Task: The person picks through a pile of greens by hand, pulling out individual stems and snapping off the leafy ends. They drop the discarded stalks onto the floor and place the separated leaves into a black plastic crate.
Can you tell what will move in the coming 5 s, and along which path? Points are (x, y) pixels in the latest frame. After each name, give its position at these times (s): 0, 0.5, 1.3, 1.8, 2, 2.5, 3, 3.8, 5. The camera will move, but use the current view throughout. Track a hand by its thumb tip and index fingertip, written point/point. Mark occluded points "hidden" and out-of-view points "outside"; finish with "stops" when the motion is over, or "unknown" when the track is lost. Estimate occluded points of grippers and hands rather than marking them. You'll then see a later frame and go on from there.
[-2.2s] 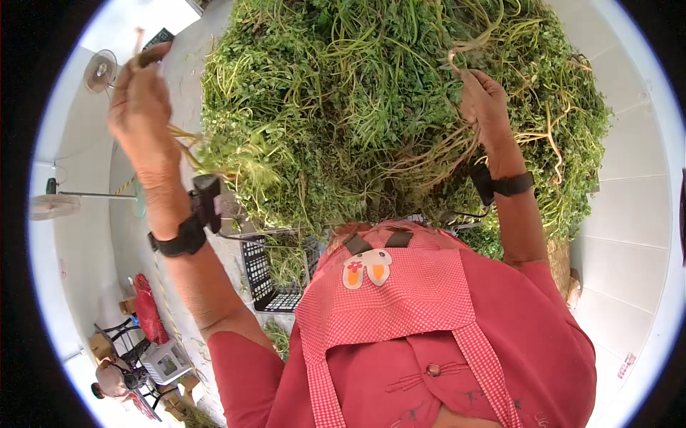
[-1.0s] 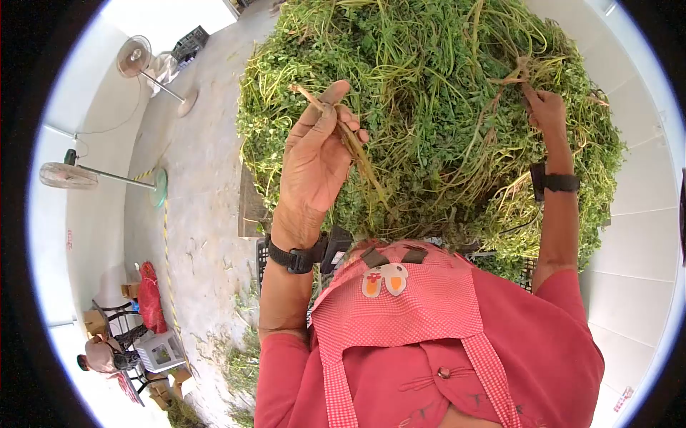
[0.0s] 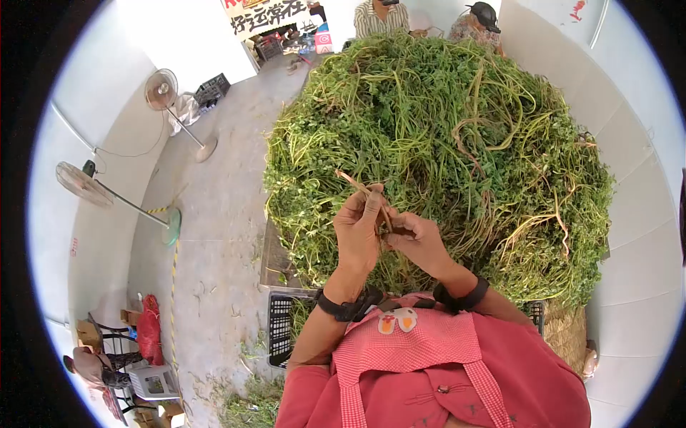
leafy stalk with tan root: (373, 199) (375, 202) (403, 223) (443, 211) (463, 168) (439, 179) (424, 195) (416, 198) (434, 196)
bunch of leafy green stems: hidden hidden hidden (355, 252) (375, 250) (391, 239) (400, 240) (414, 245) (390, 235)
left hand: (375, 194)/(383, 187) (378, 211)/(387, 211) (427, 247)/(430, 241) (351, 216)/(359, 240) (366, 221)/(374, 238) (398, 226)/(407, 236) (418, 237)/(420, 239) (434, 249)/(439, 247) (405, 227)/(410, 234)
right hand: (389, 237)/(388, 222) (390, 235)/(389, 229) (421, 238)/(413, 226) (453, 230)/(442, 231) (468, 196)/(452, 199) (444, 184)/(432, 185) (424, 216)/(419, 211) (432, 241)/(426, 235) (442, 217)/(430, 214)

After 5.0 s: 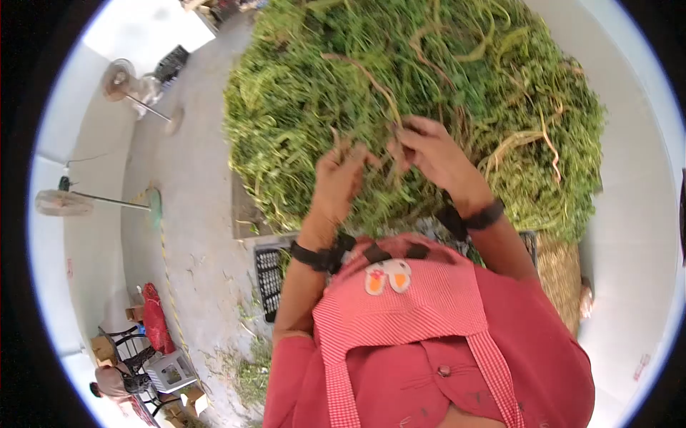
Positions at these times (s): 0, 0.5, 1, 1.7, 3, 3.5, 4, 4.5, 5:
leafy stalk with tan root: (391, 107) (389, 118) (404, 112) (430, 94) hidden hidden hidden hidden hidden
bunch of leafy green stems: (345, 158) (379, 169) (383, 173) (385, 197) (302, 170) (330, 169) (371, 181) (385, 180) (397, 185)
left hand: (361, 146)/(369, 155) (387, 160)/(397, 163) (394, 167)/(404, 174) (391, 188)/(401, 197) (288, 146)/(308, 153) (314, 147)/(334, 149) (357, 161)/(371, 164) (379, 165)/(389, 172) (395, 174)/(399, 180)
right hand: (402, 130)/(390, 129) (397, 141)/(385, 140) (408, 133)/(396, 135) (417, 119)/(408, 119) (469, 268)/(475, 269) (445, 241)/(442, 244) (384, 204)/(386, 182) (404, 192)/(399, 189) (413, 186)/(412, 185)

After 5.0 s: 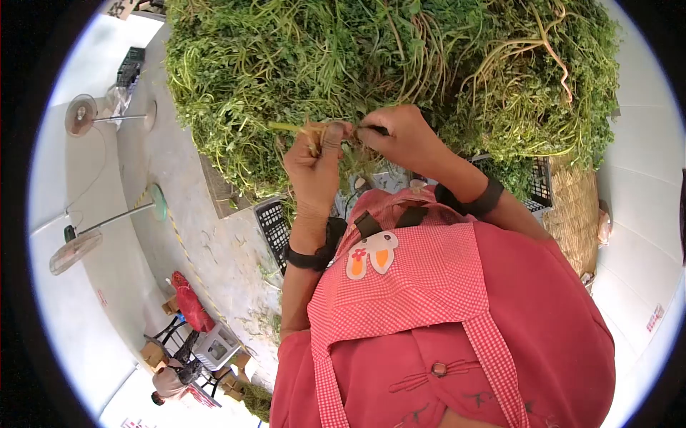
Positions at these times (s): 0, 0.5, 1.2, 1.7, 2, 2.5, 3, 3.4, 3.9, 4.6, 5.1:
bunch of leafy green stems: (341, 137) (326, 133) (352, 125) (355, 152) (312, 136) (334, 131) (344, 133) (337, 122) (308, 123) (310, 138) (310, 134)
thin pale stem: hidden (408, 108) (394, 162) (435, 146) (608, 205) hidden hidden hidden hidden hidden hidden
few thin pale stems: hidden hidden hidden hidden hidden hidden hidden hidden (412, 85) (383, 143) (404, 122)
left hand: (333, 127)/(343, 130) (299, 114)/(321, 111) (329, 95)/(354, 97) (340, 122)/(362, 133) (287, 103)/(310, 111) (308, 96)/(328, 105) (315, 106)/(345, 109) (304, 101)/(328, 104) (271, 99)/(276, 113) (265, 91)/(271, 120) (268, 96)/(275, 124)
right hand: (363, 134)/(366, 129) (415, 110)/(409, 121) (398, 166)/(385, 161) (449, 126)/(444, 130) (600, 206)/(597, 196) (481, 165)/(478, 148) (366, 151)/(362, 129) (375, 127)/(376, 125) (418, 93)/(414, 98) (370, 150)/(359, 140) (393, 128)/(379, 134)

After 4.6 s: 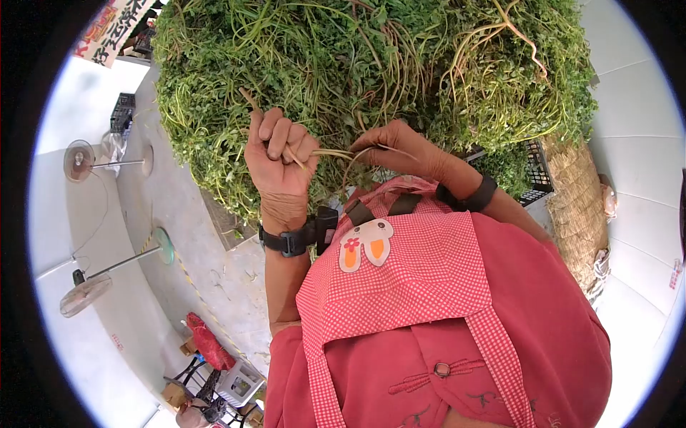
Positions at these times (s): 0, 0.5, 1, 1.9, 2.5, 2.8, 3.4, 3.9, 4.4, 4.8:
bunch of leafy green stems: (302, 150) (302, 147) (307, 138) (341, 132) (374, 131) (359, 149) (340, 168) (324, 166) (285, 136) (278, 75)
stalk with long curved reddish root: (356, 5) (356, 5) (356, 5) (356, 5) (356, 5) (356, 5) (356, 5) (330, 11) (328, 2) outside
few thin pale stems: (373, 148) (390, 124) (382, 133) hidden hidden hidden hidden hidden hidden hidden
left hand: (256, 111)/(264, 136) (259, 116)/(268, 140) (269, 115)/(295, 127) (334, 104)/(350, 126) (366, 99)/(374, 131) (352, 116)/(360, 151) (330, 137)/(345, 173) (317, 136)/(335, 168) (276, 110)/(305, 135) (268, 46)/(302, 50)
right hand: (362, 156)/(350, 148) (380, 131)/(368, 140) (374, 156)/(369, 161) (515, 138)/(508, 143) (559, 138)/(554, 137) (543, 48)/(542, 52) (391, 32)/(398, 18) (385, 44)/(383, 41) (380, 13)/(366, 21) outside/(318, 6)

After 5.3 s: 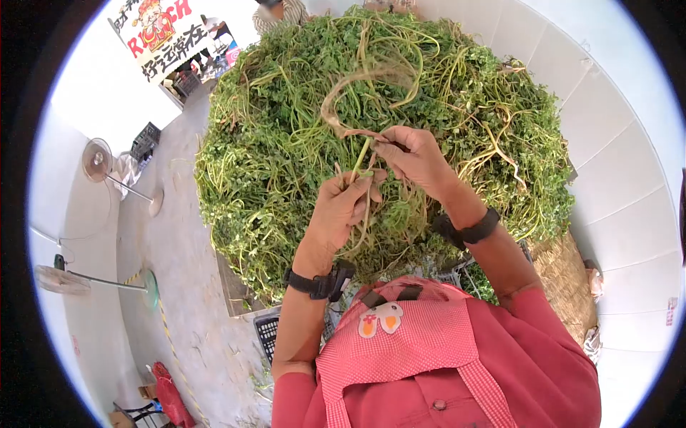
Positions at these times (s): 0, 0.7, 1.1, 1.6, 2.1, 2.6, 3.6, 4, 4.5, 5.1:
bunch of leafy green stems: (356, 190) (345, 191) (357, 197) (349, 204) (349, 202) (369, 210) (326, 250) (343, 251) (355, 240) (356, 234)
stalk with long curved reddish root: (359, 133) (363, 124) (359, 135) (381, 130) (358, 143) (377, 141) hidden hidden hidden hidden
left hand: (368, 177)/(380, 178) (357, 180)/(365, 186) (364, 190)/(366, 196) (367, 195)/(373, 200) (360, 188)/(368, 198) (382, 203)/(392, 208) (295, 205)/(308, 201) (310, 207)/(322, 201) (329, 208)/(346, 207) (334, 202)/(348, 206)
right hand: (378, 146)/(377, 149) (367, 149)/(369, 159) (364, 164)/(368, 170) (374, 154)/(367, 167) (365, 178)/(369, 179) (379, 160)/(387, 175) (474, 323)/(478, 330) (443, 263)/(441, 267) (376, 253)/(374, 242) (394, 197)/(388, 202)

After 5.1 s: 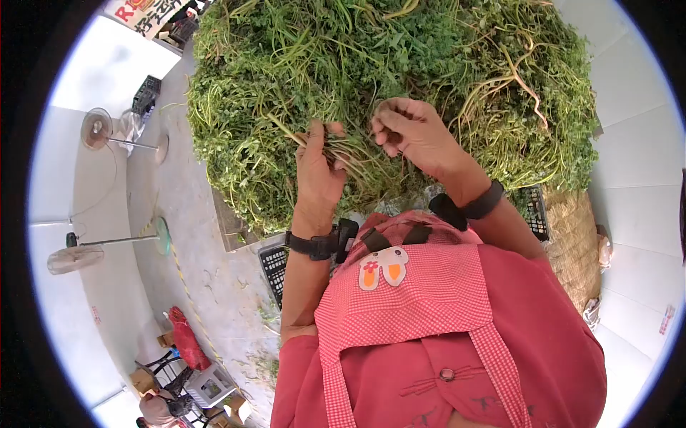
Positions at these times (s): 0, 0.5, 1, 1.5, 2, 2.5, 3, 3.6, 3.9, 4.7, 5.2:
bunch of leafy green stems: (338, 158) (348, 151) (319, 142) (313, 143) (324, 141) (330, 147) (326, 139) (317, 142) (316, 139) (325, 148) (336, 147)
thin brownish stem: hidden hidden hidden hidden hidden hidden (339, 128) (387, 106) (390, 118) (367, 130) (369, 134)
left hand: (311, 123)/(330, 126) (331, 112)/(353, 117) (298, 105)/(326, 101) (286, 108)/(316, 106) (302, 103)/(328, 94) (317, 107)/(343, 108) (306, 103)/(333, 101) (286, 110)/(313, 104) (280, 113)/(309, 105) (295, 115)/(325, 118) (314, 114)/(335, 128)
right hand: (380, 114)/(375, 121) (365, 122)/(362, 111) (346, 114)/(340, 111) (361, 109)/(355, 110) (336, 130)/(331, 128) (357, 108)/(362, 108) (346, 124)/(344, 124) (381, 109)/(374, 110) (379, 124)/(368, 126) (353, 147)/(357, 136) (357, 150)/(357, 143)

